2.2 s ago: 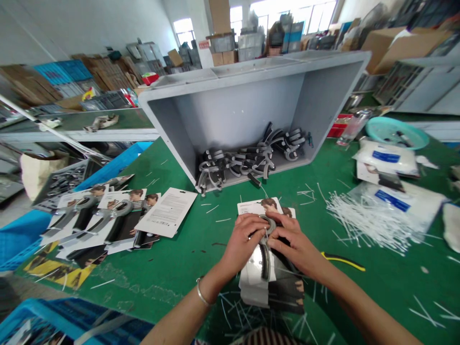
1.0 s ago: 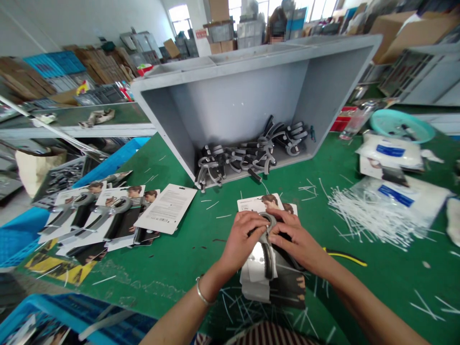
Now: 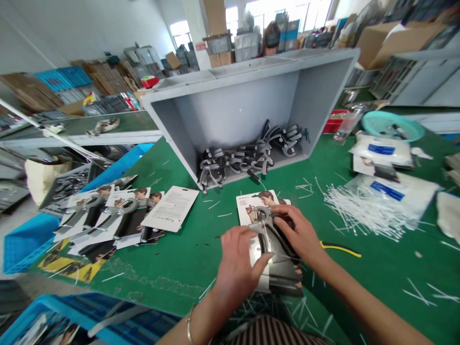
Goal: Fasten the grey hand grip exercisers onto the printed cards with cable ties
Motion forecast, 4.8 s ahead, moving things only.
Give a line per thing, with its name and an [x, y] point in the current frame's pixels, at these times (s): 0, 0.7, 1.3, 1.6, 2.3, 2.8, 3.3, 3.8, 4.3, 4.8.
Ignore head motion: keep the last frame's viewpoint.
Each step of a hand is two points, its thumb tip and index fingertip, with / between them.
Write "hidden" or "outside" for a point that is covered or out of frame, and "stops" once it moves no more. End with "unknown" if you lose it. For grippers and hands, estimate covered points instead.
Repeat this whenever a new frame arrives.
grey hand grip exerciser: [269, 230] [262, 229] [267, 222] [267, 221] [266, 220] [266, 221] [268, 220] [269, 229] [258, 227] [266, 225]
yellow and black cutting pliers: [328, 246] [328, 246] [328, 246] [328, 246] [328, 246] [328, 246] [328, 246] [328, 246] [337, 258] [300, 258]
white cable tie: hidden [257, 251] [260, 242] [260, 241] [260, 241] [257, 241] [260, 244] [254, 248] hidden hidden
left hand: [270, 254]/[261, 238] [244, 251]/[249, 249] [254, 242]/[255, 235] [255, 243]/[256, 232] [256, 245]/[262, 240] [254, 243]/[260, 241] [260, 255]/[259, 235] [243, 251]/[245, 241] [250, 232]/[244, 215] [256, 233]/[250, 212]
right hand: [278, 219]/[272, 214] [272, 252]/[269, 253] [265, 244]/[266, 249] [265, 243]/[266, 248] [260, 245]/[262, 245] [259, 246]/[258, 245] [265, 244]/[264, 248] [302, 244]/[298, 243] [342, 261]/[325, 257] [311, 270]/[289, 265]

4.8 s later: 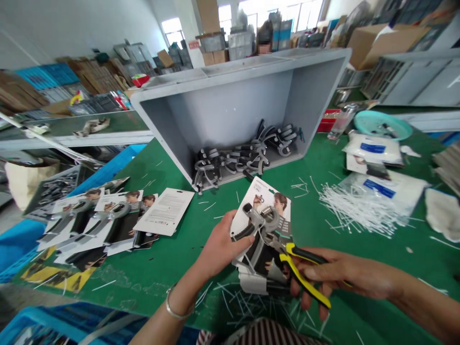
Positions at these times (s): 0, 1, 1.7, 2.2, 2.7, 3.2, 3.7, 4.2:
grey hand grip exerciser: [262, 228] [243, 199] [245, 203] [243, 208] [147, 221] [152, 225] stops
printed card: [262, 230] [244, 202] [246, 206] [243, 212] [142, 227] [150, 227] stops
yellow and black cutting pliers: [296, 261] [263, 271] [259, 267] [254, 269] [316, 256] [311, 254] stops
grey hand grip exerciser: hidden hidden hidden hidden hidden [206, 167] [233, 189] [231, 190]
white cable tie: hidden hidden hidden hidden hidden hidden [294, 182] [291, 204]
left hand: [252, 237]/[245, 215] [233, 212]/[231, 205] [235, 217]/[233, 206] [229, 217]/[228, 209] [166, 211]/[160, 201] [216, 173]/[207, 165] [243, 196]/[245, 189] [276, 220]/[280, 215]
right hand: [307, 274]/[285, 269] [273, 288]/[248, 277] [266, 282]/[244, 272] [251, 279]/[245, 286] [318, 270]/[322, 250] [264, 189]/[264, 184] [301, 184]/[300, 186] [292, 206]/[291, 209]

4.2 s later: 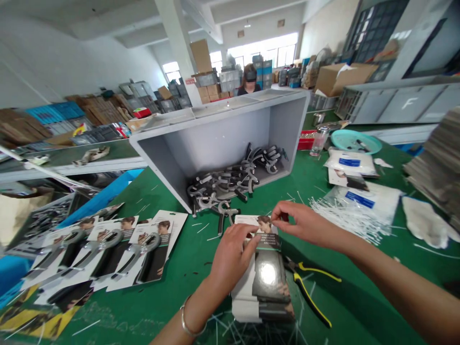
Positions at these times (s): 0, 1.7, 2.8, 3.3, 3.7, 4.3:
printed card: [259, 257] [232, 262] [238, 263] [239, 263] [234, 263] [237, 259]
white cable tie: [272, 221] [223, 255] [234, 251] [233, 254] [232, 257] hidden
left hand: [259, 238]/[263, 233] [224, 259]/[225, 257] [226, 269]/[230, 270] [227, 267]/[226, 271] [220, 261]/[220, 246] [228, 250]/[225, 239]
right hand: [272, 224]/[273, 226] [228, 253]/[225, 254] [239, 250]/[237, 252] [243, 252]/[234, 257] [235, 259]/[234, 262] [313, 226]/[311, 227]

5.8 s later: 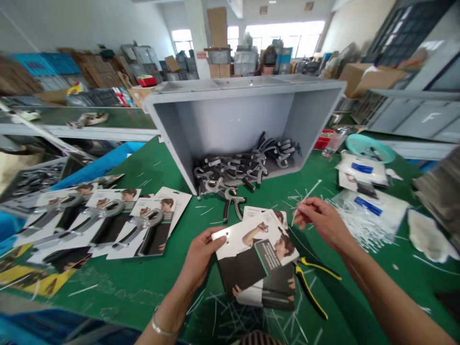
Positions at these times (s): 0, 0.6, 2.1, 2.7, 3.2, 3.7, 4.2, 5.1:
grey hand grip exerciser: [231, 200] [231, 200] [231, 200] [231, 200] [231, 200] [232, 193] [269, 202] [266, 237]
printed card: [255, 251] [247, 252] [250, 254] [250, 254] [248, 251] [263, 252] [267, 246] [267, 246]
white cable tie: [307, 197] [241, 226] [232, 234] [228, 238] [225, 256] [255, 272] [265, 264] [265, 264]
left hand: [227, 235]/[227, 227] [222, 226]/[227, 225] [229, 242]/[232, 234] [222, 237]/[222, 229] [223, 233]/[223, 231] [240, 252]/[238, 250] [240, 226]/[235, 206] [263, 222]/[271, 215]
right hand: [298, 205]/[298, 207] [236, 226]/[234, 226] [233, 235]/[228, 234] [231, 237]/[231, 238] [246, 200]/[241, 201] [223, 187]/[225, 186] [293, 203]/[288, 198] [279, 258]/[273, 244]

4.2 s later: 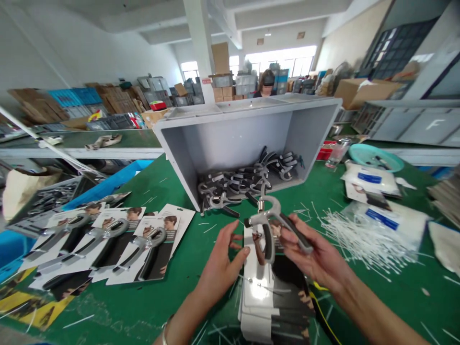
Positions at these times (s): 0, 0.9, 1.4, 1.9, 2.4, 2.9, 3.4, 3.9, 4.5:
grey hand grip exerciser: [272, 220] [272, 259] [276, 261] [273, 264] stops
white cable tie: hidden hidden [275, 254] [274, 258] [275, 256] [273, 258] [275, 257] [274, 265] hidden
left hand: [243, 247]/[237, 225] [268, 242]/[276, 234] [276, 250]/[280, 251] [276, 250]/[279, 251] [276, 251]/[279, 251] [274, 251]/[278, 252] [275, 256]/[279, 256] [288, 295]/[290, 299] [261, 300]/[261, 292]
right hand: [297, 223]/[291, 216] [288, 284]/[280, 268] [282, 259]/[280, 263] [280, 266]/[279, 271] [279, 264]/[280, 271] [278, 265]/[278, 272] [278, 262]/[278, 269] [279, 257]/[273, 244] [280, 310]/[278, 312]

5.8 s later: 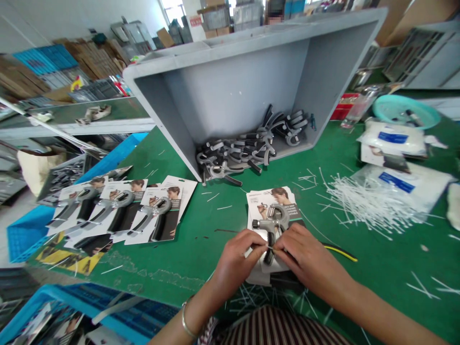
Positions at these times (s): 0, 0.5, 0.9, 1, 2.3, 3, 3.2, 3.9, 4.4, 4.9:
yellow and black cutting pliers: [331, 249] [331, 249] [331, 249] [331, 249] hidden [314, 257] [311, 251] [314, 243] [302, 238] [278, 265]
grey hand grip exerciser: [275, 226] [274, 227] [274, 225] [275, 225] [256, 225] [276, 229] [278, 228] [281, 226] [274, 225] [255, 192]
printed card: [275, 231] [275, 231] [275, 231] [275, 231] [257, 232] [277, 228] [279, 227] [283, 225] [273, 229] [257, 197]
left hand: [267, 248]/[268, 250] [268, 254]/[272, 256] [267, 257]/[269, 264] [268, 262]/[273, 263] [244, 233]/[234, 213] [266, 231]/[260, 207] [265, 231]/[260, 207] [272, 230]/[268, 202] [264, 226]/[257, 208] [245, 206]/[240, 194]

